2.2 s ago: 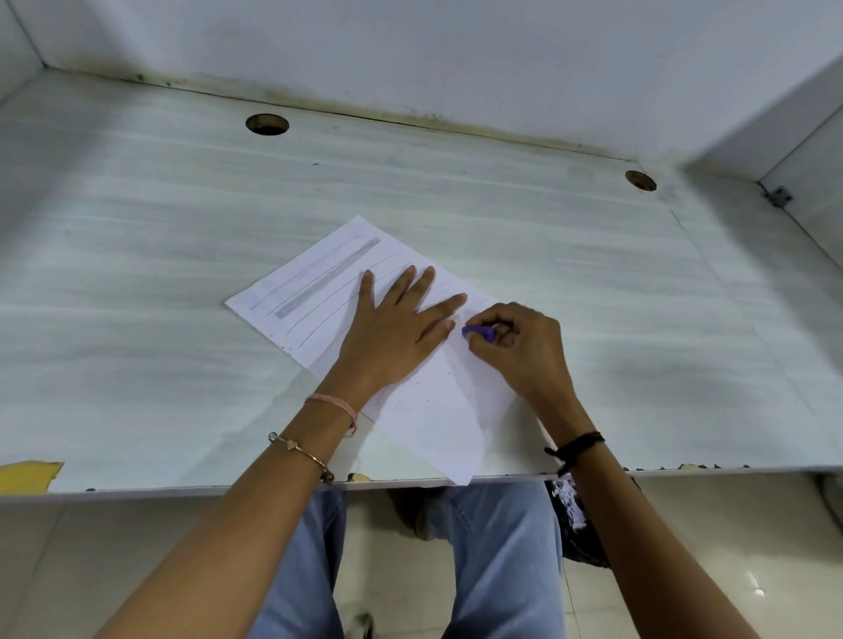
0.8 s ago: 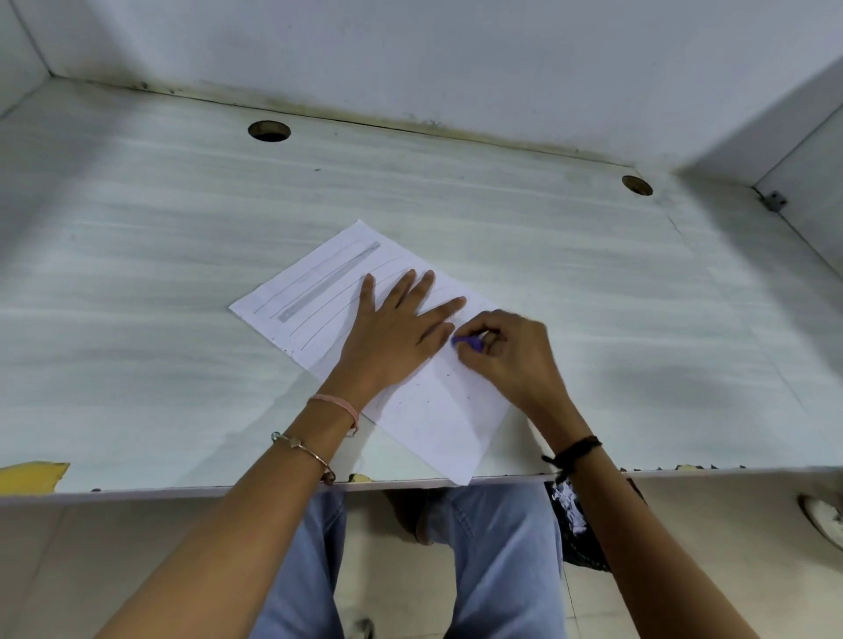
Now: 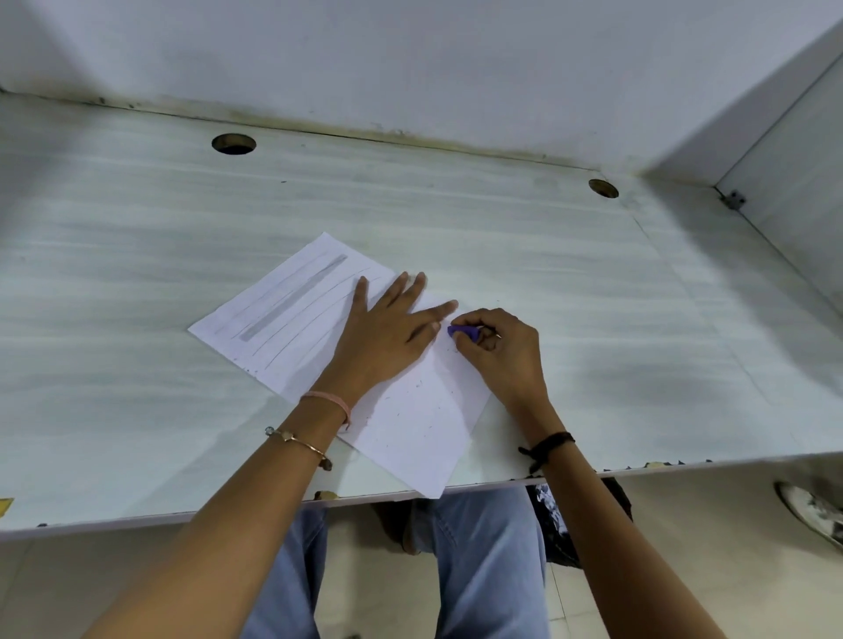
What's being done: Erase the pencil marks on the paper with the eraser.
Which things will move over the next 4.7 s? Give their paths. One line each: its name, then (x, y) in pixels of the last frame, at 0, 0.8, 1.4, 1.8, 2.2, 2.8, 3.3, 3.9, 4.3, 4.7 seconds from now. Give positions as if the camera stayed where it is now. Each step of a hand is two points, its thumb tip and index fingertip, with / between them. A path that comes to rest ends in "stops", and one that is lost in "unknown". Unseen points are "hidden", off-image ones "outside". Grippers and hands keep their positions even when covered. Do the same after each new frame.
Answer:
purple eraser: (465, 331) (473, 328) (457, 341) (471, 326) (470, 327) (487, 320) (484, 322) (491, 316) (499, 313) (429, 334)
left hand: (433, 318)/(454, 294) (432, 318)/(454, 292) (434, 318)/(453, 293) (433, 318)/(453, 292) (432, 317)/(453, 293) (432, 317)/(453, 292) (431, 317)/(453, 292) (432, 318)/(453, 294) (415, 312)/(446, 296) (375, 302)/(408, 292)
right hand: (459, 338)/(453, 329) (462, 333)/(460, 326) (453, 343)/(449, 336) (462, 331)/(460, 325) (467, 332)/(463, 327) (479, 326)/(476, 322) (476, 327)/(475, 323) (483, 321)/(481, 317) (493, 315)/(489, 312) (425, 338)/(422, 334)

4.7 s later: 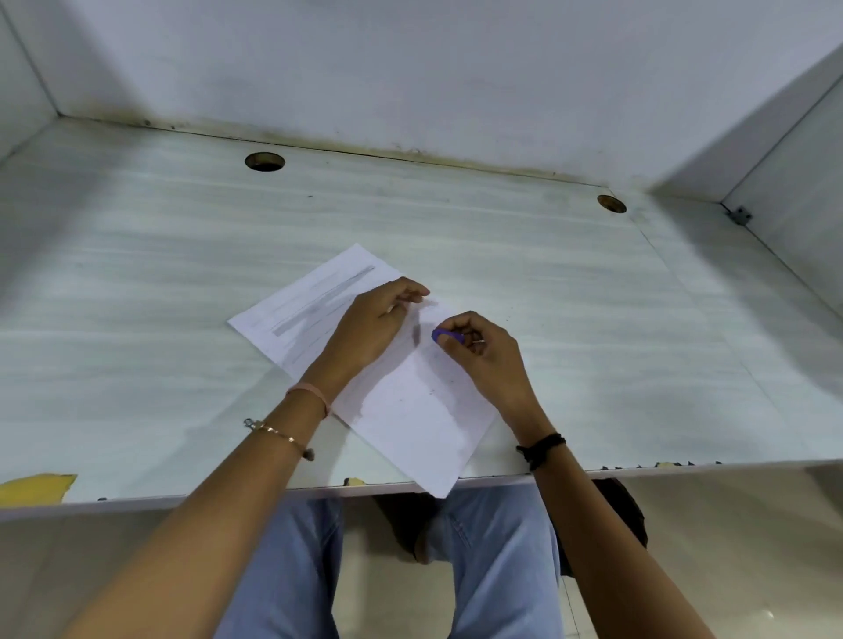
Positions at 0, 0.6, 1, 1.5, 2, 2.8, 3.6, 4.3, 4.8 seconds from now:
purple eraser: (448, 336) (410, 394) (403, 403) (411, 387) (416, 374) (426, 361) (434, 358) (419, 368) (437, 349)
left hand: (398, 305)/(428, 296) (394, 347)/(402, 313) stops
right hand: (444, 340)/(441, 336) (399, 401)/(397, 392) (391, 404)/(387, 397) (400, 390)/(397, 383) (404, 379)/(404, 372) (417, 366)/(415, 361) (424, 361)/(422, 357) (415, 372)/(412, 366) (429, 355)/(426, 350)

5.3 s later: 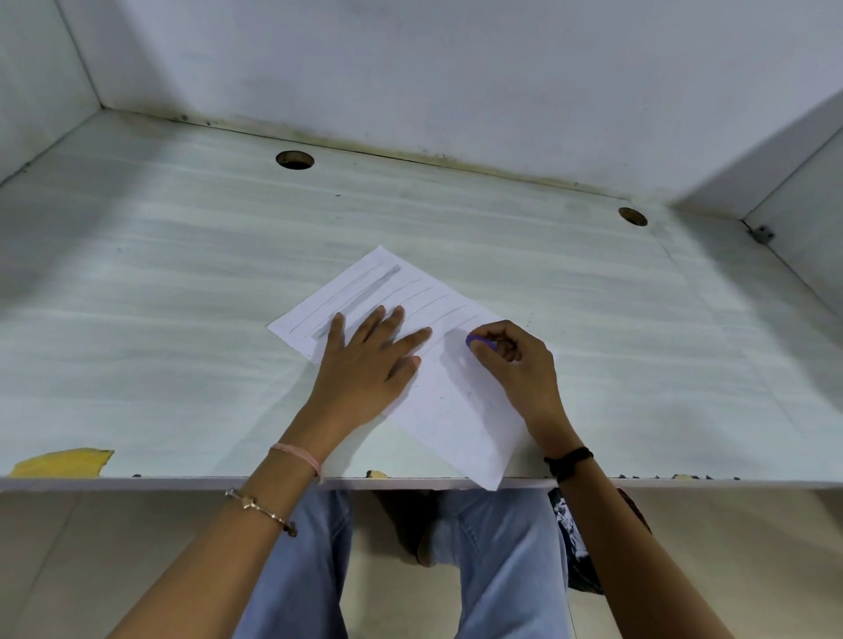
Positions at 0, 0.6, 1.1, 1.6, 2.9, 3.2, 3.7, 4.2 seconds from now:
purple eraser: (482, 343) (465, 362) (472, 351) (486, 336) (469, 355) (465, 357) (491, 342) (503, 347)
white paper sheet with pencil lines: (412, 358) (416, 368) (416, 366) (416, 366) (416, 366) (416, 367) (418, 367) (417, 376)
left hand: (412, 351)/(426, 321) (441, 339)/(456, 315) (439, 340)/(457, 312) (439, 339)/(457, 311) (439, 341)/(457, 313) (437, 341)/(456, 313) (437, 337)/(456, 312) (481, 352)/(475, 319)
right hand: (475, 345)/(473, 341) (456, 365)/(455, 359) (463, 357)/(460, 351) (479, 340)/(476, 335) (462, 360)/(459, 355) (459, 363)/(453, 356) (485, 347)/(483, 343) (496, 350)/(491, 347)

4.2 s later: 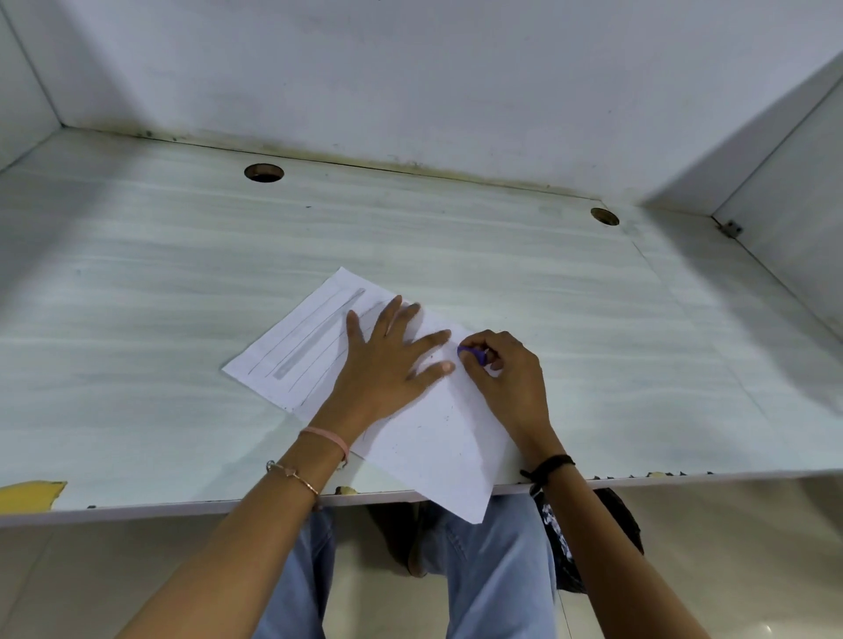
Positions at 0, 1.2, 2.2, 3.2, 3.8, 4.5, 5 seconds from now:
purple eraser: (474, 353) (462, 348) (483, 332) (484, 329) (445, 347) (404, 388) (393, 414)
left hand: (451, 359)/(447, 326) (459, 378)/(446, 317) (458, 377)/(446, 317) (459, 380)/(446, 318) (414, 329)/(428, 316) (389, 348)/(400, 317) (388, 350)/(400, 315)
right hand: (467, 356)/(463, 353) (461, 354)/(451, 345) (479, 338)/(471, 333) (479, 331)/(473, 331) (443, 350)/(437, 348) (398, 398)/(391, 388) (385, 422)/(379, 412)

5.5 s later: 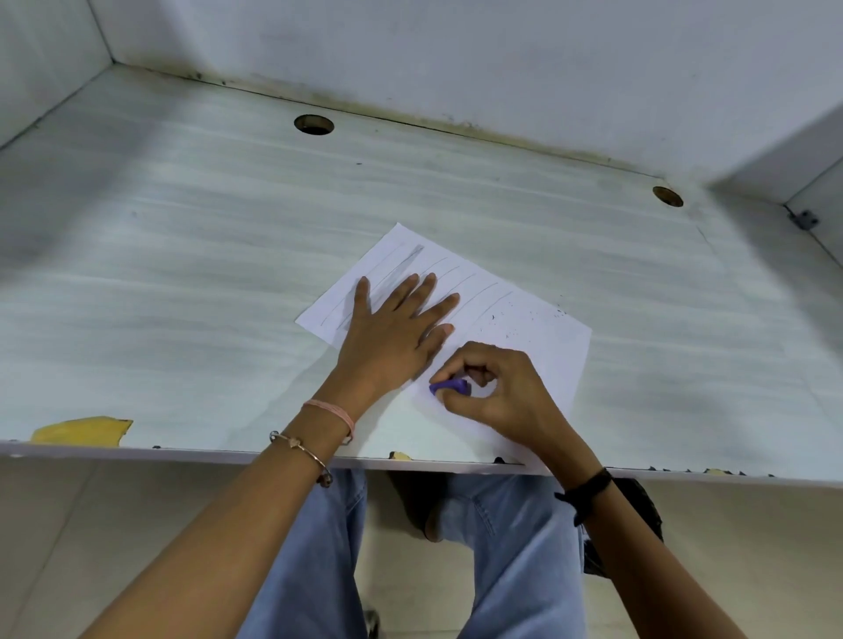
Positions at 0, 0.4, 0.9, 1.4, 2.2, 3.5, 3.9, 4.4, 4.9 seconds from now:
purple eraser: (452, 386) (462, 362) (454, 381) (454, 373) (467, 361) (478, 330) (463, 348) (475, 328) (498, 316)
right hand: (443, 392)/(438, 384) (453, 372)/(448, 362) (446, 389)/(442, 381) (445, 384)/(441, 375) (458, 368)/(454, 360) (468, 337)/(465, 333) (456, 358)/(451, 352) (468, 336)/(464, 331) (488, 323)/(487, 317)

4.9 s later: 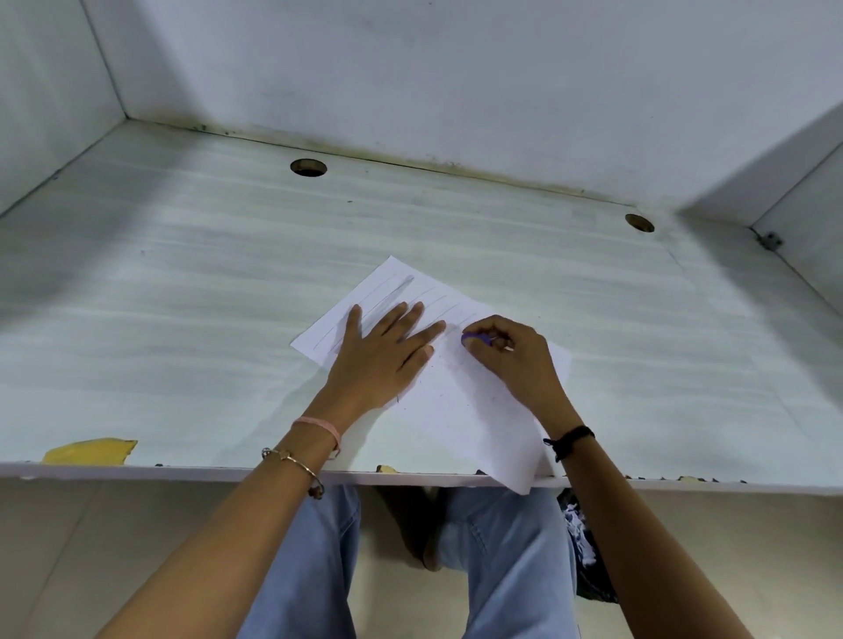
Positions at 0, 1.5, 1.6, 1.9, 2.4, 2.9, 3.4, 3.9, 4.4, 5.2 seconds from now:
purple eraser: (478, 337) (460, 373) (473, 359) (471, 359) (449, 385) (487, 351) (488, 350) (476, 360) (487, 343) (504, 332)
white paper sheet with pencil lines: (436, 368) (432, 385) stops
left hand: (426, 343)/(442, 313) (439, 342)/(453, 314) (439, 342)/(453, 315) (440, 342)/(454, 315) (438, 343)/(453, 316) (439, 341)/(455, 314) (476, 375)/(475, 323) (479, 377)/(465, 312) stops
right hand: (469, 344)/(468, 338) (456, 380)/(453, 374) (469, 363)/(467, 357) (465, 364)/(466, 357) (446, 392)/(442, 385) (482, 357)/(483, 350) (485, 355)/(485, 351) (475, 367)/(469, 362) (485, 351)/(479, 346) (501, 337)/(497, 334)

